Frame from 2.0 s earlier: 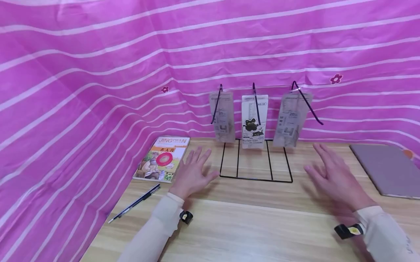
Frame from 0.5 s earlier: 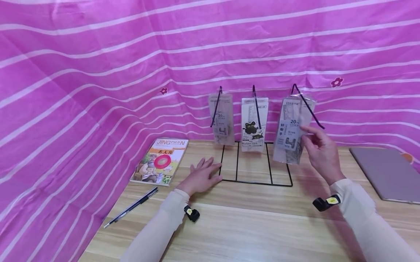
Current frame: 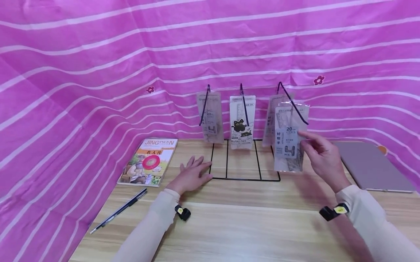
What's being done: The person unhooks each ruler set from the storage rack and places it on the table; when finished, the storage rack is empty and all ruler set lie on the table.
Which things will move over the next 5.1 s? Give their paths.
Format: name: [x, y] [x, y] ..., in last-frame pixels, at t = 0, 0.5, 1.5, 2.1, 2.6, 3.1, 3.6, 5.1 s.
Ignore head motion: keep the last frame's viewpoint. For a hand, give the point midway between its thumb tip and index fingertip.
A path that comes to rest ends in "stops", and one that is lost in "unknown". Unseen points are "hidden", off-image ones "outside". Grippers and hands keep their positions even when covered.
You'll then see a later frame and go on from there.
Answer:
clear 20 cm ruler set packet: [290, 138] [301, 157] [339, 174] [329, 168] [327, 166] [328, 169] stops
clear 20 cm ruler set packet: [270, 120] [270, 120] [270, 120] [270, 120] [270, 120] [270, 120] [270, 120] [282, 127]
right hand: [301, 137] [313, 156] [349, 162] [329, 160] [330, 160] [328, 157] [314, 152] [288, 132]

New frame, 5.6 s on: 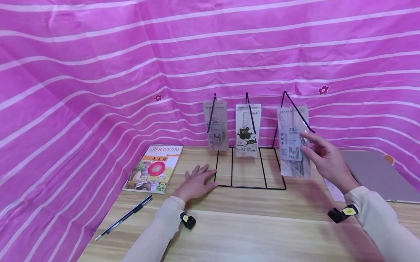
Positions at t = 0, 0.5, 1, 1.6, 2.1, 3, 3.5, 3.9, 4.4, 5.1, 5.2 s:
clear 20 cm ruler set packet: [294, 142] [307, 156] [322, 176] [337, 186] [324, 184] [302, 171] [301, 172] [300, 173] [291, 171] stops
right hand: [301, 141] [317, 158] [335, 179] [347, 184] [326, 176] [308, 168] [307, 168] [308, 167] [286, 161] [256, 144] [255, 143]

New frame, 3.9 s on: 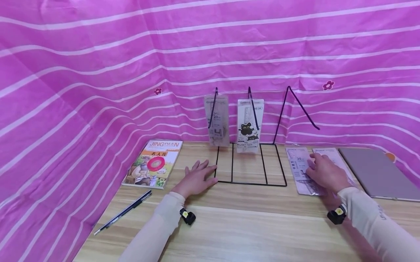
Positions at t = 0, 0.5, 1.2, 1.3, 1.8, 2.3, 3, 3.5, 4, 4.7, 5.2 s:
black cat ruler set packet: [249, 126] [249, 126] [249, 126] [249, 127] [248, 133] [255, 143] [268, 161] [274, 172] [305, 201] [324, 234] [328, 234]
right hand: [309, 164] [287, 158] [257, 140] [256, 139] [255, 141] [264, 143] [279, 164] [286, 178] [316, 196] [332, 233] [333, 233]

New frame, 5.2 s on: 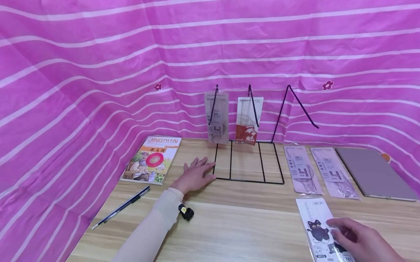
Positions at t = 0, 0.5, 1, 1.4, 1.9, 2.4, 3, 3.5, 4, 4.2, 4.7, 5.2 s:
red and white ruler set packet: [249, 121] [249, 121] [249, 121] [249, 121] [249, 121] [249, 121] [256, 131] [265, 148] [272, 169] [275, 173] [297, 201] [293, 224]
right hand: [328, 231] [326, 224] [319, 185] [293, 159] [265, 143] [256, 130] [259, 131] [272, 148] [282, 171] [285, 176] [306, 198] [297, 219]

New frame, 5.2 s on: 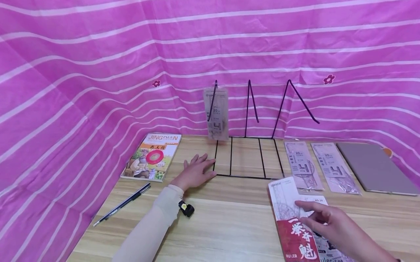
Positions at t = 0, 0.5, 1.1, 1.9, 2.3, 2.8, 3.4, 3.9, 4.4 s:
red and white ruler set packet: [293, 221] [288, 223] [286, 222] stops
right hand: [298, 215] [291, 218] [291, 215] [280, 171] [278, 171] stops

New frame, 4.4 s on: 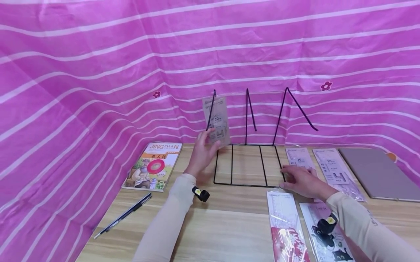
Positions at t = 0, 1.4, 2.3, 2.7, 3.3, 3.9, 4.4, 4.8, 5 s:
clear 20 cm ruler set packet: [217, 123] [212, 148] [209, 165] [208, 173] [232, 207] [247, 222] [252, 226] stops
left hand: [215, 135] [207, 152] [203, 172] [202, 180] [229, 207] [246, 221] [250, 225] [250, 227] [250, 228]

